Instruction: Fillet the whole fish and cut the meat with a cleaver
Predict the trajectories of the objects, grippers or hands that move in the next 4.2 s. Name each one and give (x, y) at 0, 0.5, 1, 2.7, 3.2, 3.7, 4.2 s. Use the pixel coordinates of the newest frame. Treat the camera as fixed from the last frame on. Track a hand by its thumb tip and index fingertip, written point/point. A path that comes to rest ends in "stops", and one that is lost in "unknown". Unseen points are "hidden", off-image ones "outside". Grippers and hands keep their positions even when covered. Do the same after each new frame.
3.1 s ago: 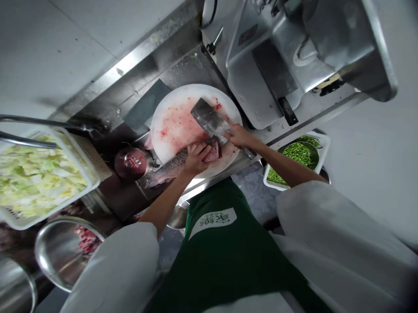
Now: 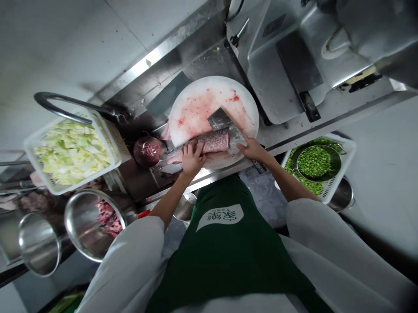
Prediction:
steel cleaver: (229, 130) (251, 131) hidden (250, 139) (246, 136) (238, 129) (221, 125)
scaly fish side with tail: (199, 147) (212, 145) (225, 143) (217, 145) (215, 147) (223, 147) (219, 143)
left hand: (203, 154)/(203, 141) (209, 155)/(204, 137) (224, 138)/(224, 138) (251, 137)/(256, 131) (243, 145)/(244, 134) (208, 138)/(199, 125) (207, 139)/(199, 125)
right hand: (236, 146)/(239, 148) (258, 147)/(266, 148) unknown

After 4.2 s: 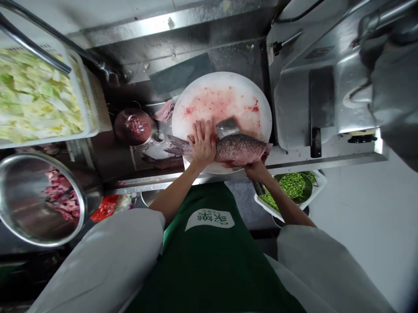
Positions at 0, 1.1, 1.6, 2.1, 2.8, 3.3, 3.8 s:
steel cleaver: (231, 130) (215, 132) (211, 133) (209, 138) (206, 133) (213, 133) (226, 133)
scaly fish side with tail: (223, 149) (217, 144) (216, 145) (215, 146) (217, 143) (225, 144) (236, 143)
left hand: (212, 140)/(208, 123) (196, 134)/(188, 120) (188, 134)/(180, 122) (189, 134)/(181, 121) (176, 135)/(175, 131) (189, 143)/(193, 148) (204, 155)/(208, 154)
right hand: (243, 166)/(245, 168) (225, 166)/(229, 168) (216, 164)/(220, 166) (212, 167)/(215, 169) (209, 160)/(212, 162) (221, 163)/(225, 165) (231, 162)/(235, 163)

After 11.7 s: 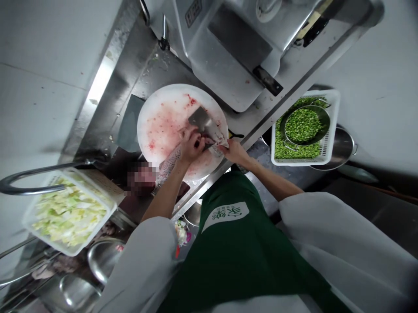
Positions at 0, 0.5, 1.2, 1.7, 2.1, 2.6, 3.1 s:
steel cleaver: (208, 128) (212, 131) (221, 156) (221, 158) (213, 155) (211, 143) (207, 145)
scaly fish side with tail: (176, 156) (178, 154) (179, 157) (184, 157) (183, 153) (191, 160) (190, 158)
left hand: (201, 135)/(200, 138) (206, 137)/(203, 143) (216, 145)/(212, 148) (179, 147)/(181, 151) (179, 147)/(181, 151) (192, 151)/(193, 155) (178, 149)/(179, 148)
right hand: (218, 145)/(222, 146) (221, 154)/(224, 156) (220, 171)/(225, 176) (224, 168)/(230, 173) (216, 170)/(223, 175) (217, 174)/(220, 178) (207, 173)/(213, 172)

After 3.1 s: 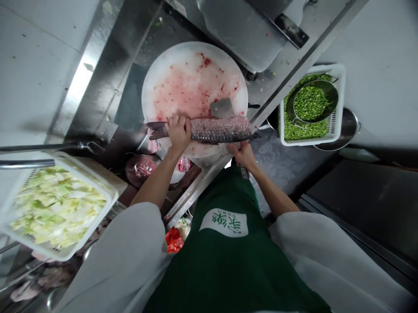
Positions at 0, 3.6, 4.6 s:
steel cleaver: (223, 113) (228, 147) (212, 148)
scaly fish side with tail: (204, 130) (213, 132) (209, 129)
left hand: (192, 118)/(191, 120) (189, 122)/(179, 112) (177, 125)/(165, 117)
right hand: (225, 145)/(229, 147) (228, 151)/(238, 155) (219, 155)/(226, 159)

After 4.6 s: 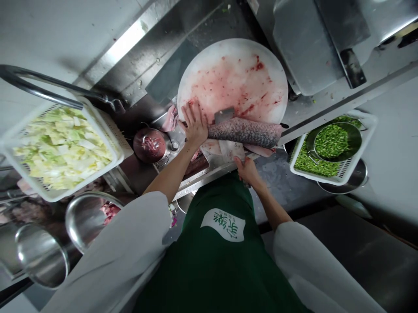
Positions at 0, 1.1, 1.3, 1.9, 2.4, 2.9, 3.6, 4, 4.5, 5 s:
steel cleaver: (229, 149) (222, 147) (223, 144) (220, 150) (219, 134) (217, 121) (217, 150) (207, 118) (207, 116) (220, 133)
scaly fish side with tail: (234, 130) (233, 130) (234, 127) (231, 131) (237, 131) (236, 129) (241, 124) (234, 126) (228, 116) (162, 126)
left hand: (206, 115)/(197, 103) (202, 115)/(196, 101) (202, 115)/(197, 101) (198, 116)/(190, 103) (237, 143)/(254, 123) (244, 138)/(258, 119) (251, 132)/(257, 107) (244, 137)/(248, 112) (231, 118)/(227, 97) (163, 134)/(152, 122)
right hand: (233, 158)/(238, 165) (224, 158)/(228, 166) (224, 158)/(227, 166) (220, 158)/(224, 166) (217, 156)/(224, 163) (220, 157)/(223, 165) (219, 165)/(223, 172) (207, 153)/(211, 162) (205, 152)/(207, 161) (224, 159)/(225, 167)

